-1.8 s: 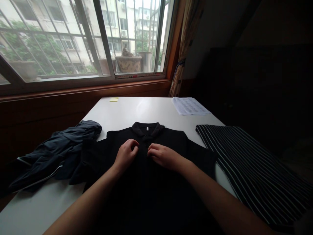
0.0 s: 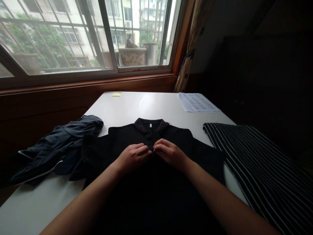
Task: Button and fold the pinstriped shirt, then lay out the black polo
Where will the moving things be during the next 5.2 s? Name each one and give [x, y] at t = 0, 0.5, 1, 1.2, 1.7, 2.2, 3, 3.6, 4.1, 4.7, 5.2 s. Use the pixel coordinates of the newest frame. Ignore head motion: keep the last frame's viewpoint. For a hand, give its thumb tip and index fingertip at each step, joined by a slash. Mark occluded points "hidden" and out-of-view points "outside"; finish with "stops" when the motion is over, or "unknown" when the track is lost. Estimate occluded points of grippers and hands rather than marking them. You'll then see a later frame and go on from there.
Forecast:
left hand: [149, 155]/[148, 157] [149, 154]/[150, 156] [149, 154]/[151, 153] [151, 154]/[152, 152] [153, 157]/[150, 152] [149, 155]/[149, 153] [149, 155]/[143, 152] [150, 155]/[144, 152] [149, 153]/[142, 152] [149, 155]/[150, 152] [149, 154]/[148, 150]

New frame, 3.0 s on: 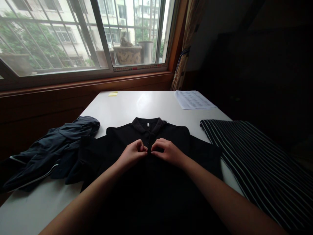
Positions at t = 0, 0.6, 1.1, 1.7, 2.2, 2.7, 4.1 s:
left hand: [147, 154]/[141, 151] [148, 154]/[142, 152] [147, 152]/[140, 151] [147, 154]/[148, 151] [147, 153]/[146, 149] [148, 152]/[143, 148] [147, 157]/[151, 159]
right hand: [152, 153]/[152, 152] [152, 156]/[152, 155] [151, 154]/[151, 154] [151, 154]/[152, 155] [151, 155]/[151, 155] [151, 154]/[151, 155] [155, 148]/[154, 149]

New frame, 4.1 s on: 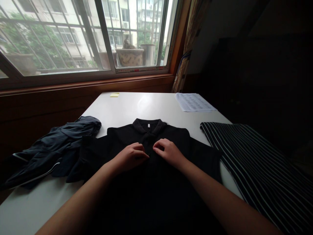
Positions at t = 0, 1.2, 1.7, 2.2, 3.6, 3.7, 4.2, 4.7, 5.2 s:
left hand: [147, 158]/[151, 160] [146, 156]/[150, 155] [147, 157]/[151, 157] [145, 156]/[150, 154] [145, 152]/[148, 150] [144, 151]/[147, 149] [143, 155]/[151, 152] [145, 156]/[153, 152] [144, 153]/[150, 149]
right hand: [155, 149]/[154, 150] [155, 148]/[154, 149] [155, 148]/[154, 149] [155, 148]/[154, 149] [155, 148]/[154, 150] [155, 148]/[154, 149] [158, 145]/[149, 138] [157, 143]/[153, 142] [158, 143]/[154, 141]

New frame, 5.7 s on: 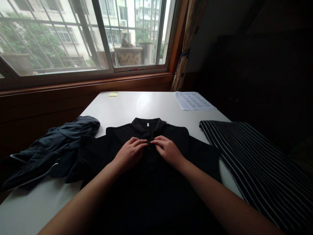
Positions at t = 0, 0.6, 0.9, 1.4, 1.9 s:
left hand: [142, 150]/[150, 145] [142, 147]/[147, 144] [145, 144]/[148, 144] stops

